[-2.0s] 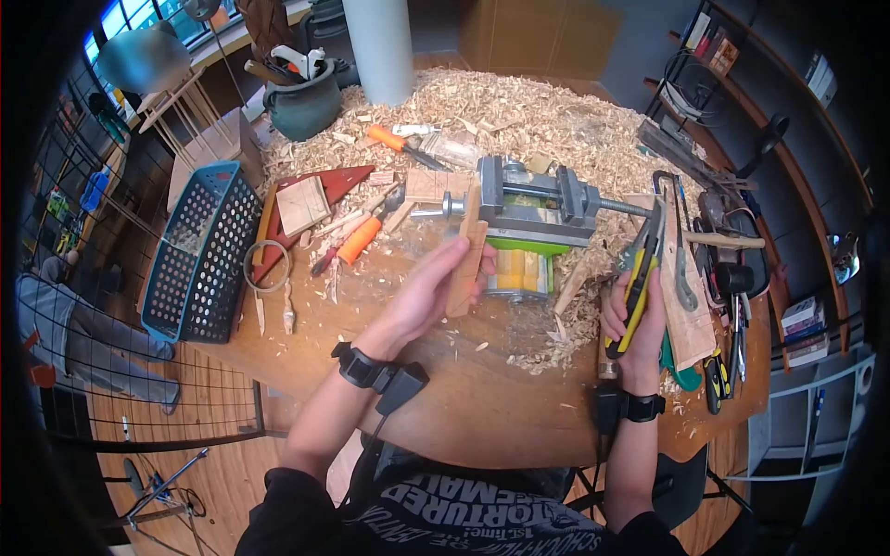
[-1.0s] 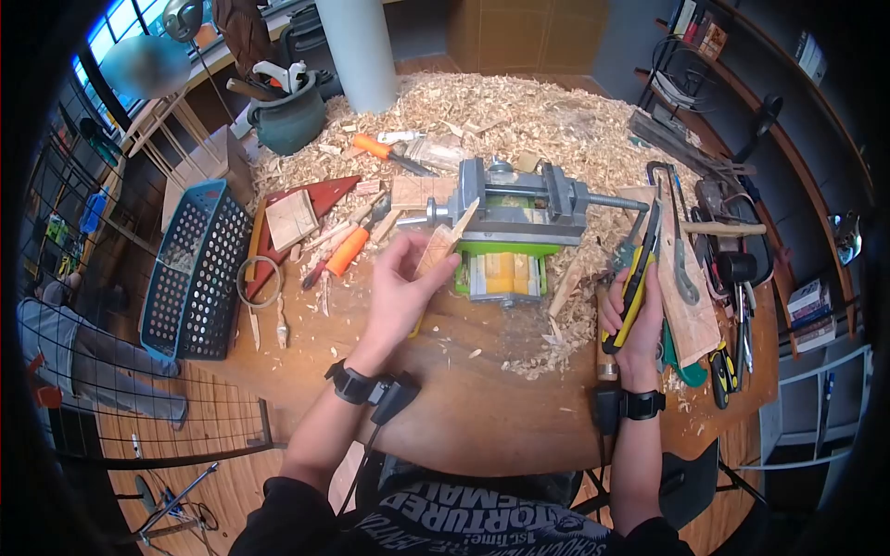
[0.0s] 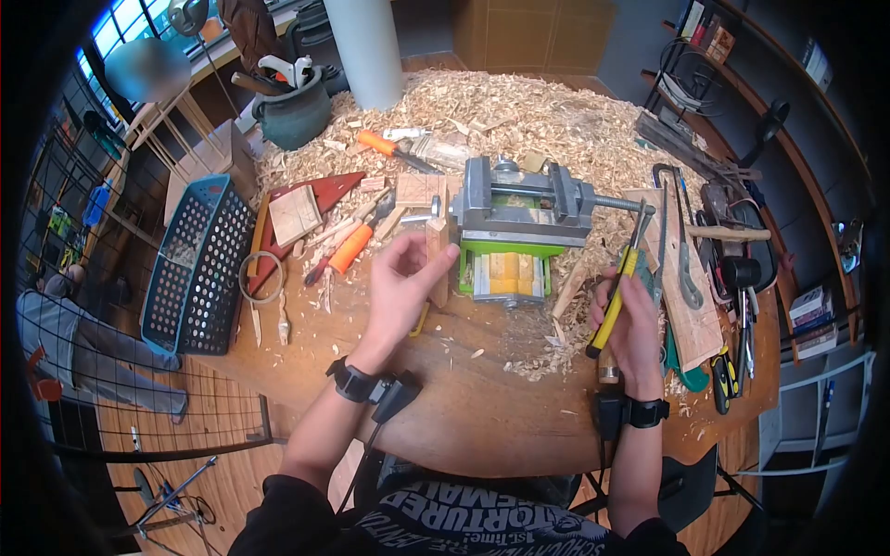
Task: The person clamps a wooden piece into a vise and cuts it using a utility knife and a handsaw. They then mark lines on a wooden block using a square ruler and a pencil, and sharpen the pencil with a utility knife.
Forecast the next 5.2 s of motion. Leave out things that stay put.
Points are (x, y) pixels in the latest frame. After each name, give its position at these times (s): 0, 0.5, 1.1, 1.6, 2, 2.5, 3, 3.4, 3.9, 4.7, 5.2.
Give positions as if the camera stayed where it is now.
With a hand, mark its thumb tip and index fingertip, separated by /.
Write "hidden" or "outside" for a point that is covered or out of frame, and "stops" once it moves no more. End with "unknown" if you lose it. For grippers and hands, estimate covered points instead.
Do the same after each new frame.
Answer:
carved flat wooden piece: (439, 247) (366, 220) (371, 219) (383, 223) (385, 223) (492, 211) (484, 204) (511, 235) (541, 228) (501, 200) (493, 207)
yellow and black utility knife: (616, 296) (482, 341) (496, 353) stops
gray metal vise with green and yellow base: (519, 220) (519, 220) (519, 220) (521, 221) (519, 225) (523, 245) stops
left hand: (454, 251)/(445, 243) (370, 213)/(371, 211) (374, 211)/(376, 223) (389, 217)/(389, 219) (391, 219)/(390, 221) (491, 242)/(474, 213) (508, 212)/(484, 180) (535, 253)/(506, 209) (482, 279)/(474, 232) (470, 243)/(456, 245) (474, 254)/(461, 263)
right hand: (630, 275)/(606, 274) (493, 370)/(495, 340) (508, 326)/(524, 322) (639, 217)/(638, 210) (644, 233)/(648, 232) (647, 292)/(652, 289) (653, 284)/(659, 284) (598, 251)/(586, 247) (636, 217)/(623, 198) (617, 184)/(609, 173) (648, 312)/(654, 296)

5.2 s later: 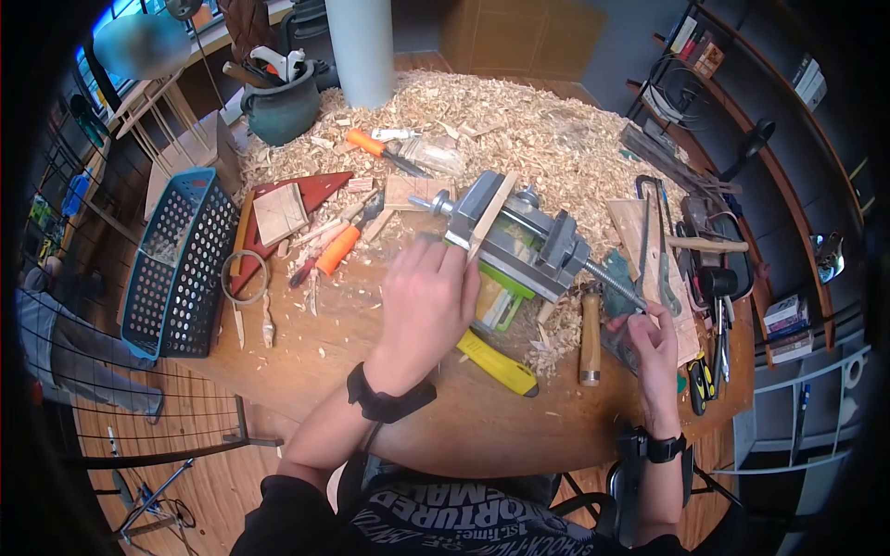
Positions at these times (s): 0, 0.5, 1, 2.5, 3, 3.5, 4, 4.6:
right hand: (631, 320)/(637, 305) (622, 333)/(629, 318) (627, 320)/(646, 317) (618, 338)/(633, 318) (609, 332)/(624, 323) (639, 318)/(641, 312) (645, 287)/(624, 300) (631, 322)/(635, 292)

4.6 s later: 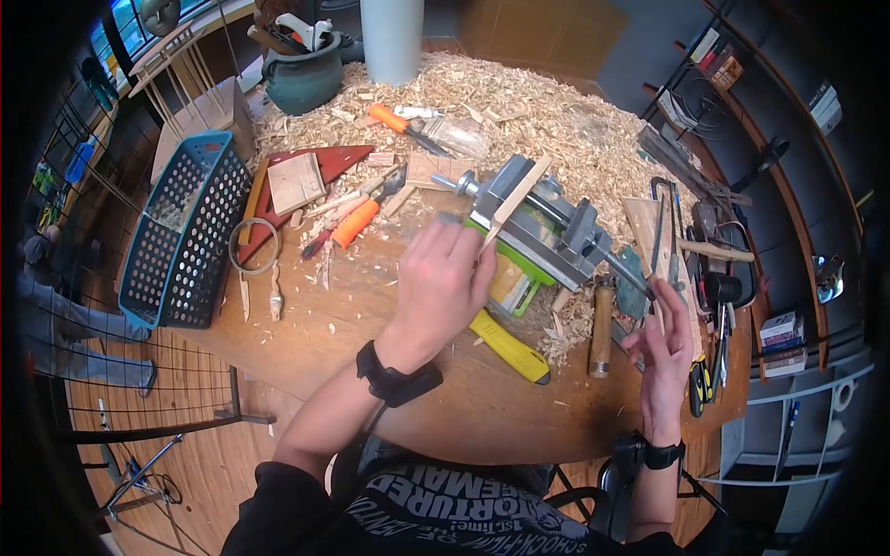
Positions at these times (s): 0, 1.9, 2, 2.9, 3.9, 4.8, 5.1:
right hand: (649, 315)/(652, 287) (658, 319)/(656, 328) (676, 299)/(670, 311) (664, 248)/(640, 260) (679, 280)/(654, 283) (692, 300)/(664, 322) (706, 283)/(678, 302)

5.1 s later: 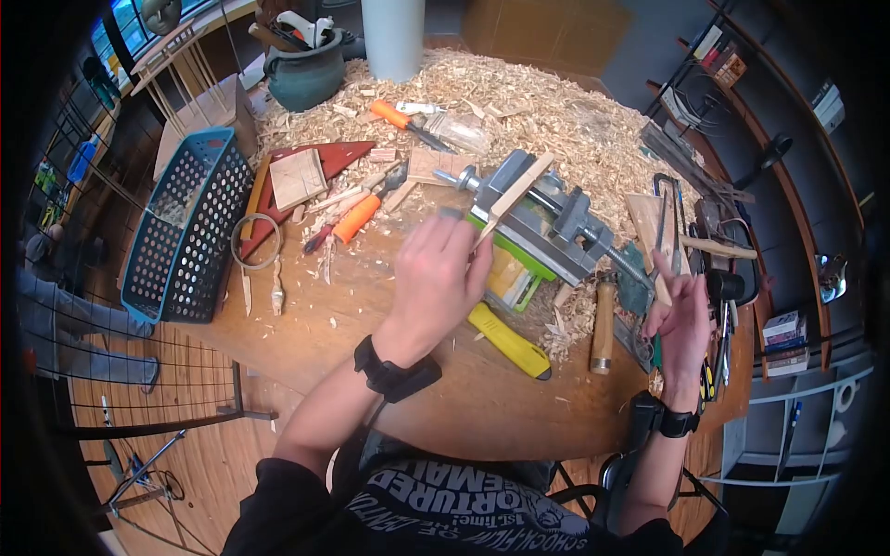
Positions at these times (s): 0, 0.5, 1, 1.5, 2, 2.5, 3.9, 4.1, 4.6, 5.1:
right hand: (708, 279)/(680, 298) (704, 294)/(677, 325) (679, 292)/(653, 315) (677, 287)/(651, 305) (684, 279)/(654, 298) (688, 284)/(661, 287) (694, 290)/(664, 303) (701, 289)/(664, 285) (684, 291)/(657, 294) (695, 292)/(663, 282)

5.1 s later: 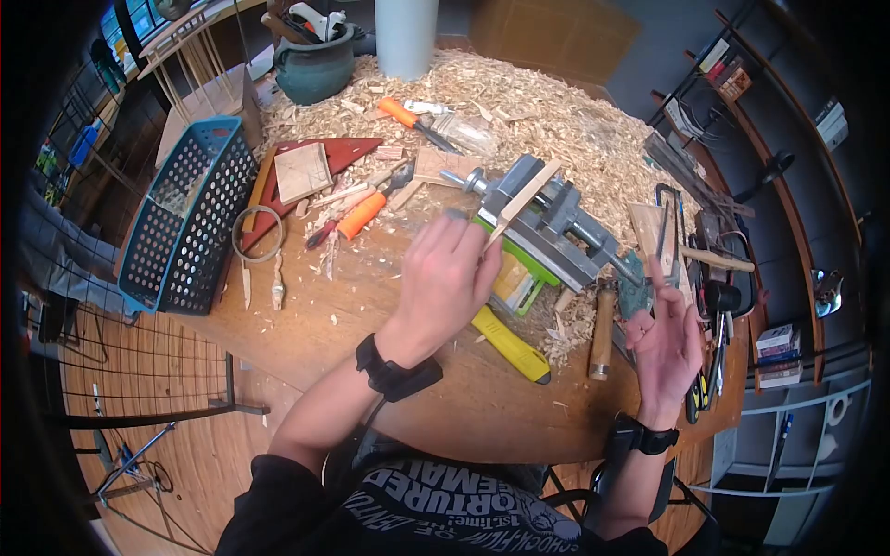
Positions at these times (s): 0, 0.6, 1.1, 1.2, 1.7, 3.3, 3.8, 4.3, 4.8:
right hand: (696, 302)/(665, 292) (693, 296)/(655, 304) (682, 297)/(657, 305) (676, 297)/(650, 305) (689, 291)/(660, 292) (694, 288)/(650, 291) (688, 286)/(651, 283) (678, 291)/(642, 302) (649, 280)/(634, 271)

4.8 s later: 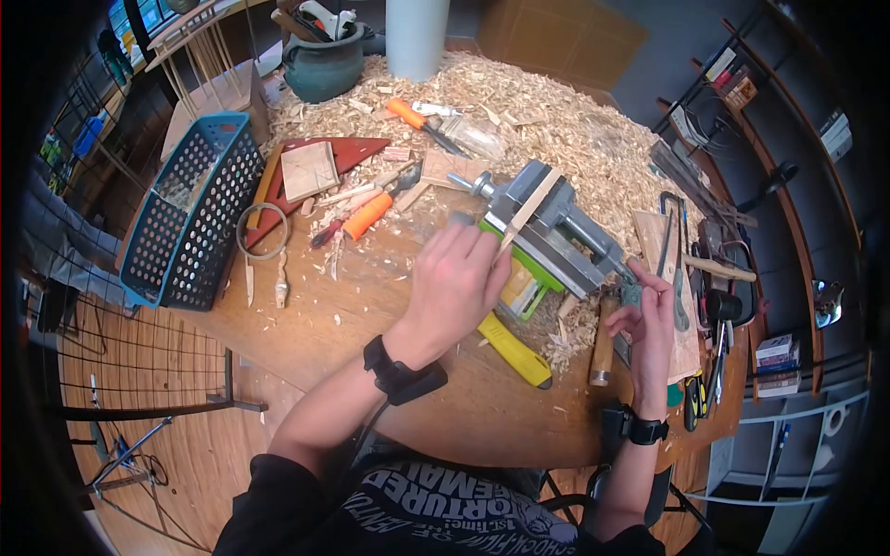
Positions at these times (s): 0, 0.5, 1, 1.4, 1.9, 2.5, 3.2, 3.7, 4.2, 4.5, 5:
left hand: (504, 252)/(489, 256) (504, 252)/(489, 255) (500, 248)/(488, 247) (491, 238)/(479, 239) (492, 236)/(480, 236) (495, 237)/(482, 238) (495, 235)/(481, 239) (495, 235)/(480, 240) (497, 233)/(476, 240) (496, 238)/(477, 247) (500, 237)/(482, 244)
right hand: (653, 288)/(638, 278) (627, 274)/(630, 283) (606, 278)/(617, 300) (588, 301)/(616, 321) (588, 297)/(609, 319) (596, 310)/(617, 314) (628, 290)/(624, 312) (619, 291)/(625, 314) (605, 296)/(627, 312) (576, 302)/(589, 315) (596, 304)/(609, 316)

